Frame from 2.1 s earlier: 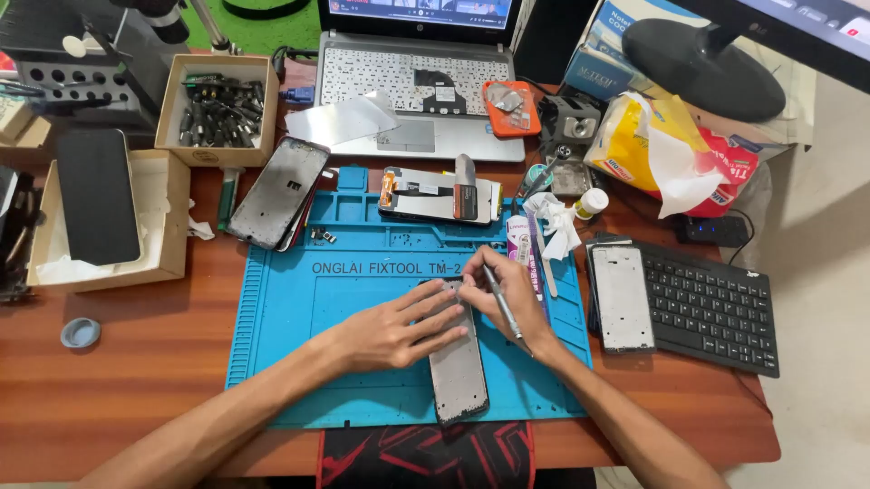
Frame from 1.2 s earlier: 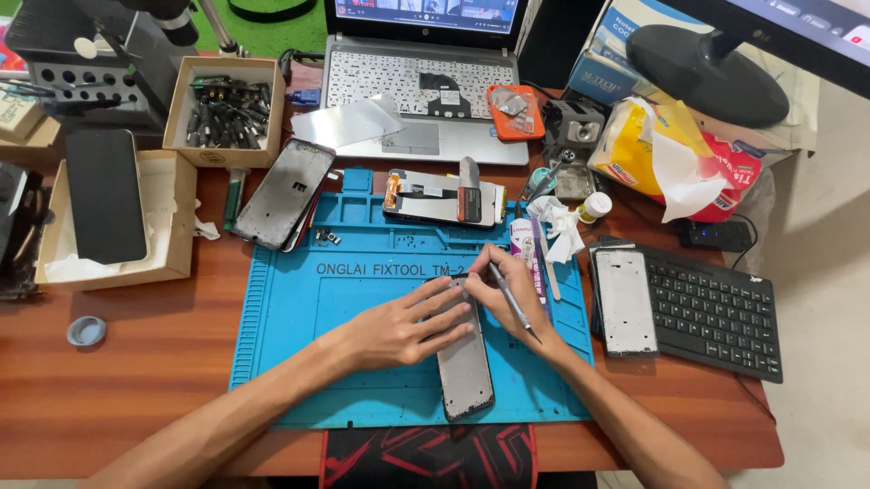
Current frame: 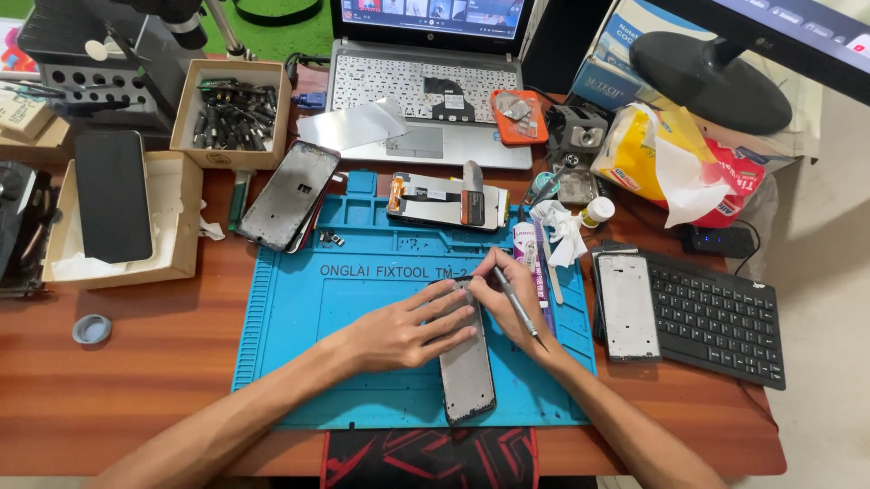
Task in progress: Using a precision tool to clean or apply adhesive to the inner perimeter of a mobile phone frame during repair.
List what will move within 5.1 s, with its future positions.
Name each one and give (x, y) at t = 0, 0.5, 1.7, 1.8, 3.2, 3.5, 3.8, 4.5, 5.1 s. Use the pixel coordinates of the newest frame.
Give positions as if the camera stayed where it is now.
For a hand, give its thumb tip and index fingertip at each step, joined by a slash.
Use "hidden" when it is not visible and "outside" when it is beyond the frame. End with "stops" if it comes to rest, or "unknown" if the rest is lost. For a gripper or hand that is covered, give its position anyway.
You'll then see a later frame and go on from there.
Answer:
silver precision knife: (515, 302) (520, 298) (520, 302) (520, 301) (503, 322) (501, 317) (497, 322) (495, 322) (502, 315)

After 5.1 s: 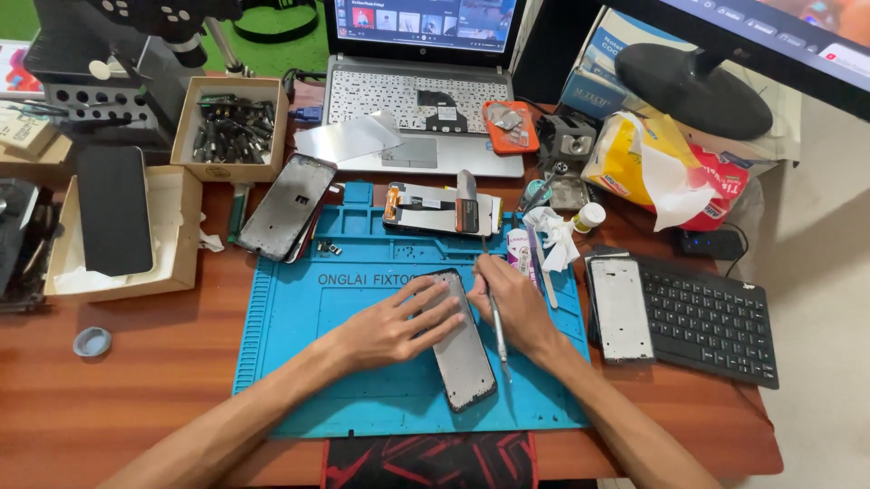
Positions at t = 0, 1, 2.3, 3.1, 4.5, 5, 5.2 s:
phone frame with gray plate: (457, 341) (454, 325) (455, 336) (442, 328) (445, 328) (442, 334) (436, 330)
silver precision knife: (496, 319) (508, 314) (511, 309) (503, 311) (488, 325) stops
left hand: (445, 330)/(461, 320) (437, 311)/(457, 301) (426, 302)/(431, 246) (406, 293)/(432, 292) (427, 312)/(449, 303) (425, 316)/(449, 315) (421, 308)/(449, 311)
right hand: (474, 279)/(478, 283) (479, 264)/(464, 258) (459, 273)/(458, 270) (467, 288)/(466, 278) (457, 292)/(459, 290) stops

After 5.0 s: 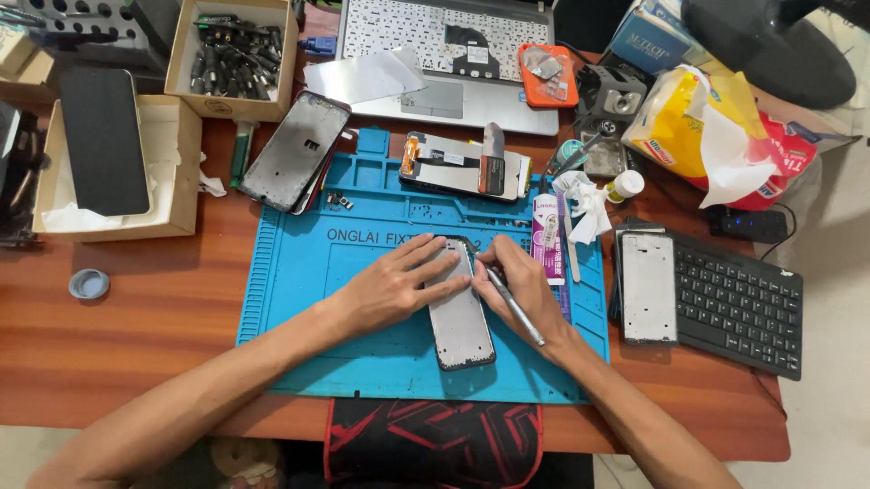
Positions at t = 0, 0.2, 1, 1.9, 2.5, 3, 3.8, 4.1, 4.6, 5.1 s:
phone frame with gray plate: (457, 302) (452, 297) (434, 299) (444, 297) (440, 299) (441, 297) (442, 297) (446, 297) (442, 297) (434, 294)
left hand: (440, 280)/(466, 281) (437, 273)/(467, 278) (434, 279)/(458, 279) (434, 275)/(462, 278) (431, 276)/(459, 281) (423, 270)/(460, 278) (426, 270)/(459, 278) (434, 275)/(462, 278) (424, 268)/(460, 278) (428, 270)/(454, 277)

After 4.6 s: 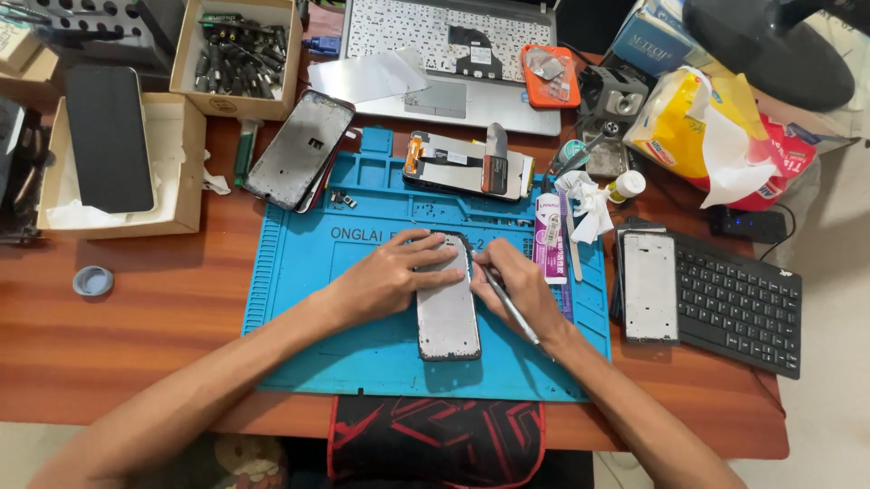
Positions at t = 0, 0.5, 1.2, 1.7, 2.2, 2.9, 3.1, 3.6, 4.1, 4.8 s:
phone frame with gray plate: (446, 296) (438, 293) (456, 301) (445, 299) (445, 297) (442, 296) (443, 297) (444, 298) (452, 318) (459, 319)
silver precision knife: (507, 302) (522, 299) (512, 305) (519, 300) (516, 295) (522, 294) (521, 292) (530, 278) (522, 286) (505, 296)
left hand: (428, 268)/(464, 277) (431, 269)/(458, 276) (432, 280)/(469, 278) (432, 271)/(461, 279) (434, 270)/(460, 280) (432, 269)/(460, 280) (431, 270)/(460, 280) (434, 273)/(463, 282) (446, 301)/(474, 302) (450, 301)/(479, 301)
right hand: (468, 267)/(476, 264) (481, 265)/(486, 263) (469, 268)/(478, 268) (475, 263)/(480, 261) (470, 259)/(474, 258) (478, 259)/(481, 260) (476, 255)/(479, 257) (500, 236)/(485, 236) (472, 251)/(469, 247) (480, 248)/(482, 255)

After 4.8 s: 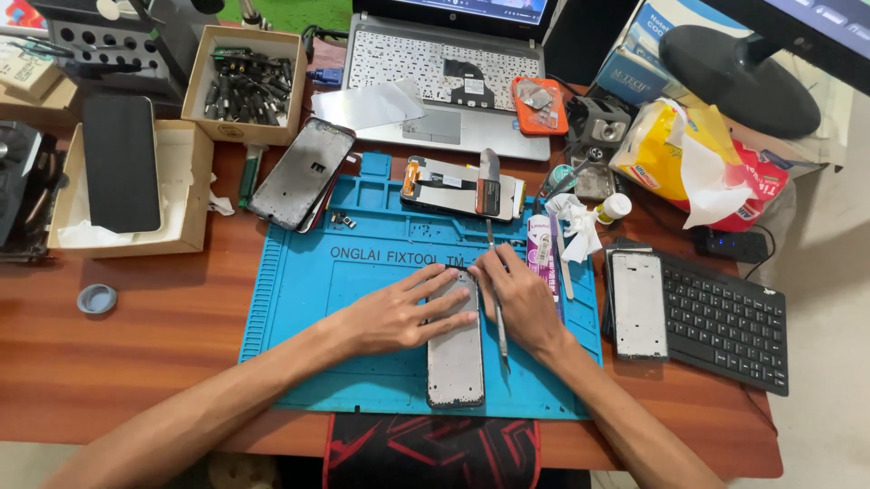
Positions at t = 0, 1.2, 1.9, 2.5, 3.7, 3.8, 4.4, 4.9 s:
phone frame with gray plate: (454, 336) (456, 323) (455, 329) (452, 345) (461, 313) (455, 304) (452, 297) (452, 298)
silver precision knife: (499, 312) (522, 295) (521, 304) (515, 298) (532, 304) (546, 304) (514, 319) (507, 314)
left hand: (446, 318)/(474, 318) (444, 296)/(479, 302) (447, 304)/(479, 310) (450, 323)/(475, 324) (447, 302)/(458, 292) (442, 297)/(452, 287) (434, 290)/(446, 281) (434, 289)/(447, 282)
right hand: (474, 267)/(476, 273) (492, 247)/(494, 261) (491, 255)/(481, 250) (477, 278)/(477, 276) (498, 259)/(499, 279) (503, 253)/(503, 287) (467, 294)/(472, 290) (468, 292)/(470, 290)

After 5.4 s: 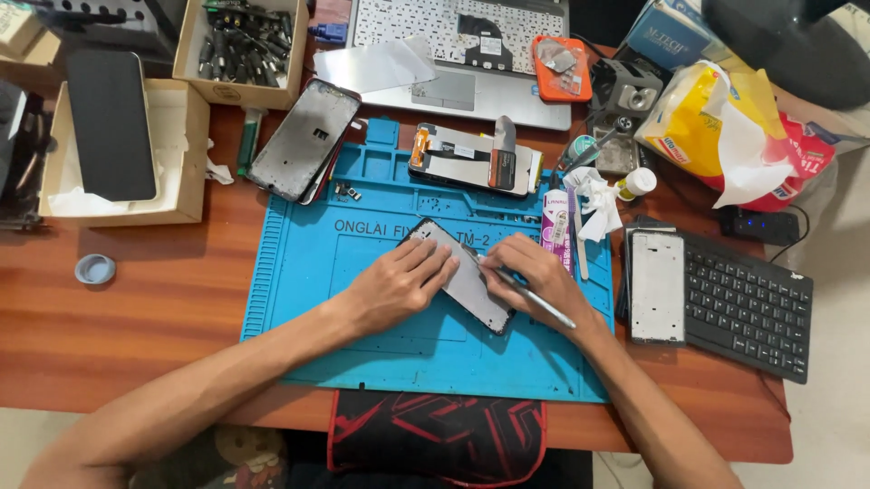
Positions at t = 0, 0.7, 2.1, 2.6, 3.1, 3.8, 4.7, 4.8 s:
silver precision knife: (527, 292) (512, 288) (510, 283) (537, 298) (530, 290) (531, 299) (547, 310) (547, 306)
right hand: (484, 270)/(487, 269) (472, 267)/(478, 268) (475, 263)/(479, 265) (492, 279)/(505, 287) (486, 273)/(494, 275) (487, 280)/(498, 282) (499, 284)/(511, 289) (498, 283)/(512, 290)

